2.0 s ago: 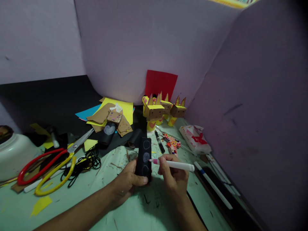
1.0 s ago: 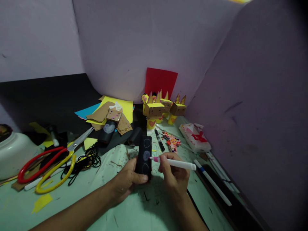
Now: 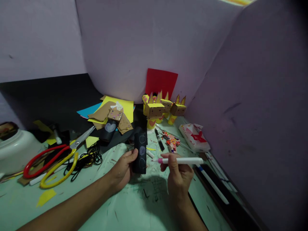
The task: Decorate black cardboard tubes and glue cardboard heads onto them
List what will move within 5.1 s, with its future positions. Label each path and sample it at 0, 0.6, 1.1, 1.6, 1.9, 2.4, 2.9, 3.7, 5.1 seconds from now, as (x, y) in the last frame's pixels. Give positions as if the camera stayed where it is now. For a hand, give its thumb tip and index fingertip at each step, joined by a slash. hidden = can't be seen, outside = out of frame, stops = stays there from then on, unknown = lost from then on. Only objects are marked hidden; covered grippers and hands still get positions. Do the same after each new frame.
white marker with pink tip: (179, 161) (166, 164) (165, 163) (167, 161) (167, 161) (172, 162) (166, 163) stops
right hand: (169, 154)/(161, 156) (155, 160)/(150, 161) (154, 159)/(149, 161) (156, 158)/(151, 161) (155, 157)/(151, 162) (161, 157)/(155, 161) (155, 159)/(150, 164) stops

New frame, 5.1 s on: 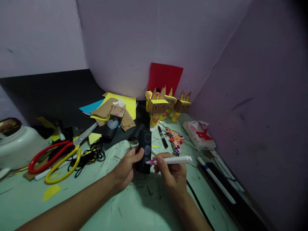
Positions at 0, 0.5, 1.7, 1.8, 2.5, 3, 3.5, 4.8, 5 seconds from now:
white marker with pink tip: (169, 160) (176, 163) (168, 169) (169, 169) (171, 169) (173, 168) (173, 168) (171, 170) (170, 169)
right hand: (159, 156)/(154, 161) (170, 161)/(166, 160) (160, 165)/(158, 165) (161, 165)/(158, 165) (162, 166)/(159, 166) (165, 163)/(162, 164) (165, 163)/(162, 164) (163, 167)/(161, 167) (162, 167)/(159, 167)

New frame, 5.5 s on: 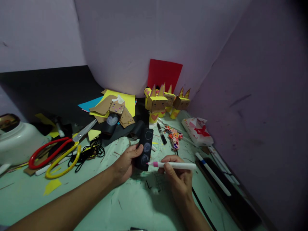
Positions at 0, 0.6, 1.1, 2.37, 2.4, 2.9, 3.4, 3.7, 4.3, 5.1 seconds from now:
white marker with pink tip: (172, 165) (172, 165) (171, 167) (171, 167) (171, 167) (184, 164) (173, 168) (176, 168) (171, 169) (170, 170)
right hand: (165, 162)/(162, 163) (164, 163)/(160, 163) (162, 164)/(158, 164) (162, 163)/(158, 163) (162, 163)/(158, 163) (174, 160)/(169, 160) (164, 165)/(160, 165) (166, 165)/(162, 165) (163, 165)/(159, 166) (161, 167)/(158, 168)

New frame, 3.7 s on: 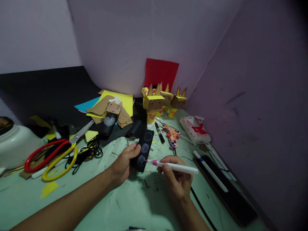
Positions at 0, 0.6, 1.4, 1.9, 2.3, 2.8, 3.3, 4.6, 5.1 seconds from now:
white marker with pink tip: (173, 166) (168, 168) (167, 168) (173, 168) (170, 168) (169, 168) (170, 167) (179, 168) (170, 169)

